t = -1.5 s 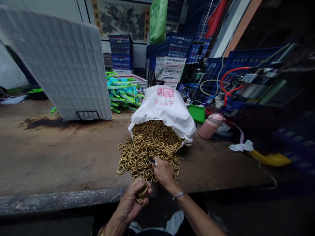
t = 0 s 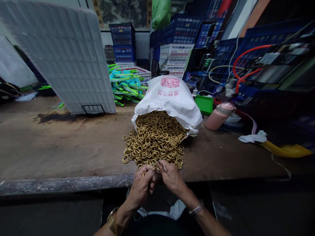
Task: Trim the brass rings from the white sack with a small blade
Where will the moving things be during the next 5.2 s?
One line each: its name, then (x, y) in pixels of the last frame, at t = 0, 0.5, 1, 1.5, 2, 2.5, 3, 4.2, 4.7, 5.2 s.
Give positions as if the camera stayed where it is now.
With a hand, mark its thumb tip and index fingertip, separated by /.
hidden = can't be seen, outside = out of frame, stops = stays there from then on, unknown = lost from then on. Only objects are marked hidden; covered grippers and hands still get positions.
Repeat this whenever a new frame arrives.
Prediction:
small blade with white handle: (163, 167) (156, 173) (154, 156) (165, 154) (163, 165) (161, 170) (156, 175) (164, 163) (162, 176) (162, 170)
handful of brass rings: (146, 175) (144, 177) (142, 191) (144, 181) (145, 182) (148, 179) (145, 178) hidden hidden hidden
left hand: (153, 168)/(154, 173) (152, 172)/(150, 178) (146, 174)/(149, 180) (147, 169)/(147, 171) (149, 168)/(150, 170) (152, 171)/(153, 176) (151, 171)/(150, 178) (158, 195)/(156, 199) (153, 175)/(153, 181) (151, 176)/(153, 183)
right hand: (160, 167)/(158, 171) (165, 175)/(159, 172) (160, 160)/(156, 155) (157, 155)/(158, 158) (153, 167)/(155, 170) (154, 166)/(155, 173) (164, 179)/(157, 174) (166, 165)/(163, 162) (157, 174)/(156, 177) (156, 171)/(157, 179)

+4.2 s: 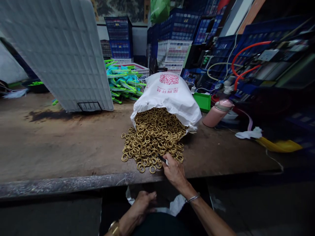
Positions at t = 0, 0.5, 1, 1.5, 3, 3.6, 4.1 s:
small blade with white handle: (164, 160) (163, 173) (162, 167) (156, 177) (153, 160) (162, 165) (164, 160)
handful of brass rings: hidden (152, 175) (152, 175) (148, 178) (146, 177) (152, 168) (152, 169)
left hand: (158, 192)/(157, 196) (154, 173)/(154, 179) (152, 174)/(153, 181) (151, 176)/(149, 183) (149, 165)/(149, 165) (153, 166)/(154, 171) (152, 167)/(155, 173)
right hand: (165, 163)/(163, 160) (157, 171)/(157, 174) (156, 168)/(157, 177) (162, 181)/(156, 177) (159, 164)/(156, 162) (156, 163)/(155, 166) (156, 161)/(157, 170)

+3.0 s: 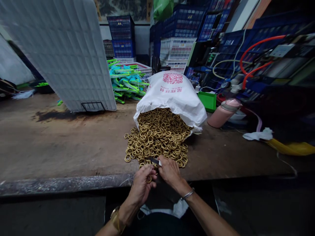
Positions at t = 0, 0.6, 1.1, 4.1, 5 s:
small blade with white handle: (156, 161) (166, 167) (168, 162) hidden (166, 180)
handful of brass rings: (149, 178) (155, 170) (156, 171) hidden (156, 177)
left hand: (152, 167)/(153, 167) (157, 168)/(158, 173) (156, 169)/(158, 175) (165, 176)/(162, 178) (156, 176)/(156, 182)
right hand: (162, 165)/(159, 163) (159, 164)/(159, 168) (160, 162)/(161, 172) (160, 167)/(158, 171) (166, 181)/(160, 179)

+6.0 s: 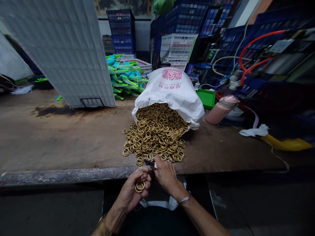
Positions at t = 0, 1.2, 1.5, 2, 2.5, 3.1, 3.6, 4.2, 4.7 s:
small blade with white handle: (152, 164) (159, 166) (159, 162) (156, 171) (151, 173) (145, 161) (157, 159) (162, 158) (158, 162)
handful of brass rings: (140, 186) (148, 170) (150, 171) (147, 172) (144, 176) (132, 186) (135, 177) (147, 168) (146, 166)
left hand: (143, 170)/(146, 172) (152, 168)/(152, 174) (151, 167)/(152, 175) (151, 167)/(150, 174) (147, 172)/(147, 179) (136, 171)/(138, 175) (139, 166)/(139, 169) (152, 166)/(153, 167) (152, 165)/(152, 169)
right hand: (156, 165)/(154, 163) (152, 163)/(153, 170) (153, 162)/(153, 170) (159, 172)/(154, 171) (160, 173)/(156, 170) (151, 164)/(148, 160) (153, 159)/(151, 161) (153, 162)/(152, 164) (152, 160)/(152, 167)

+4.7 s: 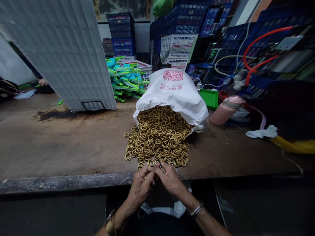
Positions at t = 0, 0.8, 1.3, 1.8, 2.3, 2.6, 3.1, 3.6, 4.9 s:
small blade with white handle: (161, 167) (155, 174) (146, 168) (142, 167) (150, 168) (153, 167) (158, 164) (163, 164) (156, 171)
handful of brass rings: (149, 172) (147, 176) (128, 198) (127, 187) (139, 170) (143, 169) (150, 169) (153, 168) (143, 173)
left hand: (156, 172)/(156, 176) (152, 176)/(151, 184) (133, 181)/(135, 188) (130, 172)/(131, 178) (144, 168)/(144, 175) (147, 170)/(148, 176) (151, 167)/(150, 176) (157, 168)/(155, 176) (143, 169)/(143, 174)
right hand: (155, 166)/(156, 173) (164, 179)/(157, 173) (151, 171)/(146, 167) (150, 170)/(146, 167) (148, 168)/(146, 170) (146, 164)/(148, 172) (152, 163)/(153, 171) (155, 162)/(158, 169) (154, 172)/(150, 173)

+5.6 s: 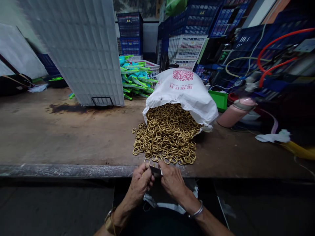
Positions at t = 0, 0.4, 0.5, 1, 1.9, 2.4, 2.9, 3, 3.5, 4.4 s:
small blade with white handle: (157, 171) (156, 166) (151, 165) (144, 166) (171, 152) (168, 156) (167, 157) (168, 156) (164, 166) (169, 166)
handful of brass rings: (149, 173) (139, 195) (137, 193) (132, 187) (146, 164) (154, 166) (155, 168) (155, 167) (156, 168) (160, 190)
left hand: (153, 167)/(151, 174) (144, 180)/(145, 188) (140, 177)/(142, 186) (134, 173)/(137, 177) (153, 158)/(152, 161) (159, 160)/(159, 162) (162, 162)/(162, 168) (162, 162)/(161, 168) (162, 163)/(161, 169) (166, 182)/(165, 188)
right hand: (165, 174)/(159, 170) (165, 168)/(158, 165) (157, 168)/(153, 163) (154, 166)/(149, 162) (162, 157)/(165, 161) (160, 158)/(163, 166) (160, 157)/(164, 166) (161, 157)/(164, 166) (171, 170)/(164, 165) (178, 171)/(172, 168)

